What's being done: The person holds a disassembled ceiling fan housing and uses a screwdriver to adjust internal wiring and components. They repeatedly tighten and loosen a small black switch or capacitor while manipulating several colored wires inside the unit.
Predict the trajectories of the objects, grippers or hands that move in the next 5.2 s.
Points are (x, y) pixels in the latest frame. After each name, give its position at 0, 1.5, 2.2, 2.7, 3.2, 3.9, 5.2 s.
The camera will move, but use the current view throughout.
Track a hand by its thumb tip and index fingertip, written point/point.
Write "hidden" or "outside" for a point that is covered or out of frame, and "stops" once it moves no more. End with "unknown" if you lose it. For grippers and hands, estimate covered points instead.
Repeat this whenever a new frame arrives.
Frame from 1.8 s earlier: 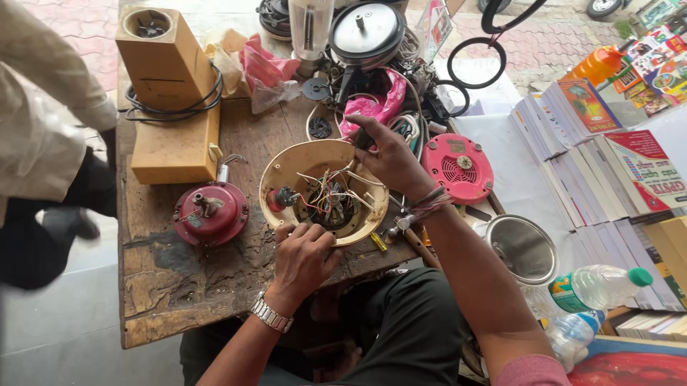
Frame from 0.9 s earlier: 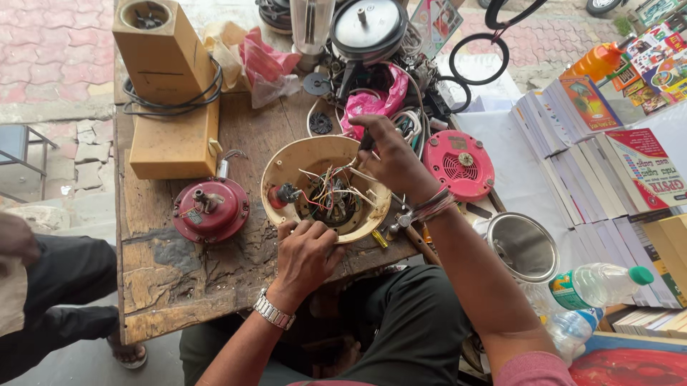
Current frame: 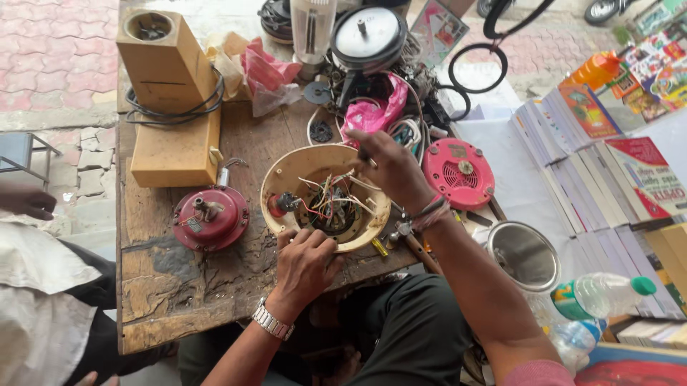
cream plastic motor housing with wires: (325, 198) (343, 220) (351, 219) (343, 218) (334, 222) (337, 220) (342, 216)
black-handled screwdriver: (362, 161) (377, 179) (439, 179) (410, 259) (355, 250) (350, 249) (343, 253)
left hand: (343, 258)/(330, 255) (361, 273)/(348, 273) (330, 266)/(279, 244) (336, 264)/(331, 244) (328, 275)/(327, 256) (327, 270)/(327, 253) (331, 265)/(330, 249)
right hand: (352, 165)/(347, 128) (369, 190)/(365, 158) (423, 177)/(435, 175) (404, 271)/(428, 233) (350, 262)/(350, 232) (347, 260)/(337, 232) (337, 263)/(319, 239)

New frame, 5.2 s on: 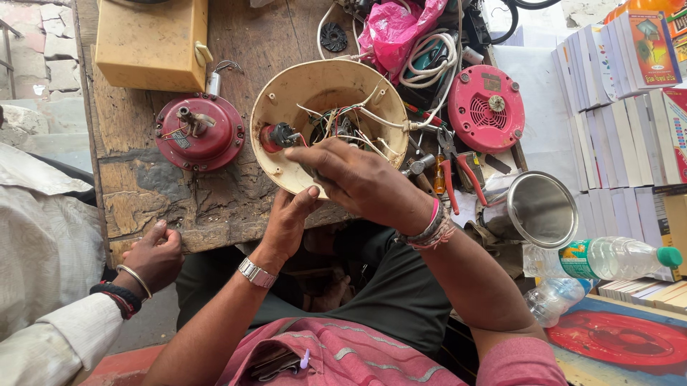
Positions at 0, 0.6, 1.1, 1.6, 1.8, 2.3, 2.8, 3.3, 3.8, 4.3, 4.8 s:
cream plastic motor housing with wires: (330, 129) (335, 131) (338, 136) (339, 138) (344, 133) (347, 134) (346, 141) stops
black-handled screwdriver: (325, 174) (334, 155) (331, 171) (326, 167) (324, 167) (333, 165) (340, 182) (348, 166) (345, 170) (344, 168) (341, 177)
left hand: (310, 190)/(311, 170) (316, 190)/(316, 172) (321, 193)/(321, 176) (323, 195)/(321, 175) (328, 186)/(326, 167) (333, 184)/(332, 165) (332, 192)/(329, 165) (339, 189)/(335, 166) (340, 189)/(333, 165) stops
right hand: (317, 188)/(290, 149) (312, 179)/(308, 126) (320, 183)/(307, 147) (314, 187)/(315, 137) (321, 187)/(301, 136) (328, 175)/(326, 134) (325, 199)/(296, 162) (331, 187)/(329, 137) (330, 185)/(315, 139) (330, 187)/(322, 142) (334, 194)/(311, 152)

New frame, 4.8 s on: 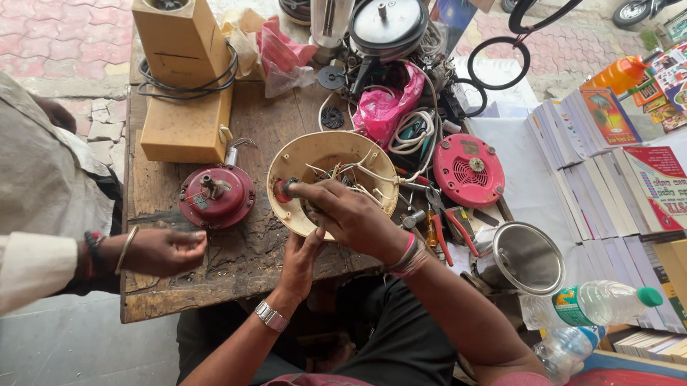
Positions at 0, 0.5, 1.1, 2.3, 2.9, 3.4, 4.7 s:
black-handled screwdriver: (315, 206) (318, 205) (317, 201) (313, 199) (310, 194) (314, 204) (358, 157)
left hand: (319, 228)/(315, 206) (319, 228)/(319, 210) (317, 228)/(312, 207) (316, 228)/(310, 203) (324, 225)/(316, 205) (306, 223)/(311, 198) (278, 191)/(301, 181)
right hand: (311, 222)/(289, 185) (310, 219)/(304, 179) (307, 219)/(296, 181) (301, 218)/(291, 187) (303, 205)/(306, 167) (309, 216)/(292, 192) (343, 174)/(357, 131)

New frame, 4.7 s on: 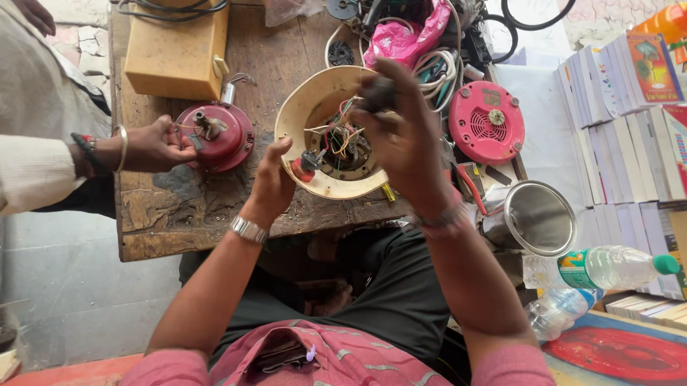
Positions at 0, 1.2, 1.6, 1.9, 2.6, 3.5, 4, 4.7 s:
black-handled screwdriver: (374, 96) (340, 106) (341, 108) (329, 101) (328, 96) (327, 101) (326, 97) (326, 104)
left hand: (286, 132)/(309, 123) (288, 99)/(317, 97) stops
right hand: (356, 115)/(375, 65) (340, 114)/(328, 102) (334, 113)/(322, 101) (313, 117)/(305, 73) (321, 111)/(320, 65) (308, 121)/(313, 66) (312, 109)/(307, 57) (312, 115)/(300, 69)

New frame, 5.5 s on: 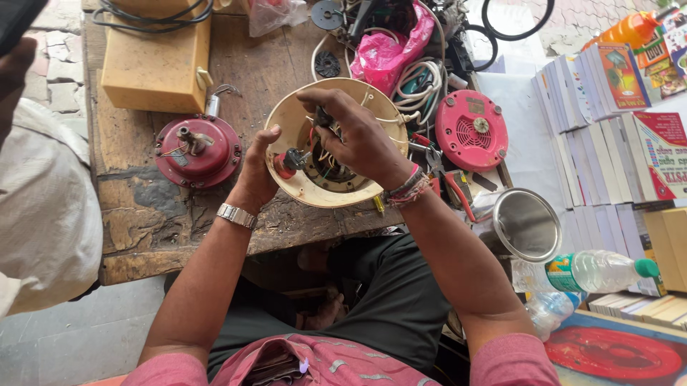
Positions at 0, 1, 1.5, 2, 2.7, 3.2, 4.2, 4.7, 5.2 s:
right hand: (320, 131)/(302, 93) (311, 136)/(297, 99) (302, 137)/(283, 98) (321, 132)/(308, 110) (311, 128)/(316, 89) (316, 124)/(305, 87) (316, 133)/(298, 114) (307, 129)/(292, 96) (306, 123)/(308, 87)

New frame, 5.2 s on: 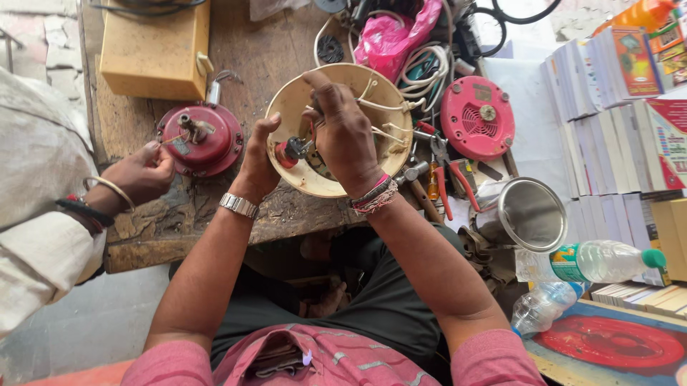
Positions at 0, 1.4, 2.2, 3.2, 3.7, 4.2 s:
cream plastic motor housing with wires: (339, 130) (335, 134) (346, 162) (361, 167) (361, 165) (342, 148)
black-handled screwdriver: (317, 107) (519, 223) (449, 232) (397, 223) (395, 212) (363, 188)
left hand: (277, 106)/(305, 104) (283, 147)/(291, 146) (290, 176)/(292, 160) (309, 179)/(306, 159) (309, 178)/(307, 160) (282, 163)/(288, 154)
right hand: (309, 112)/(310, 74) (497, 232)/(571, 220) (439, 236)/(473, 214) (384, 225)/(410, 211) (380, 214)/(409, 197) (351, 203)/(346, 175)

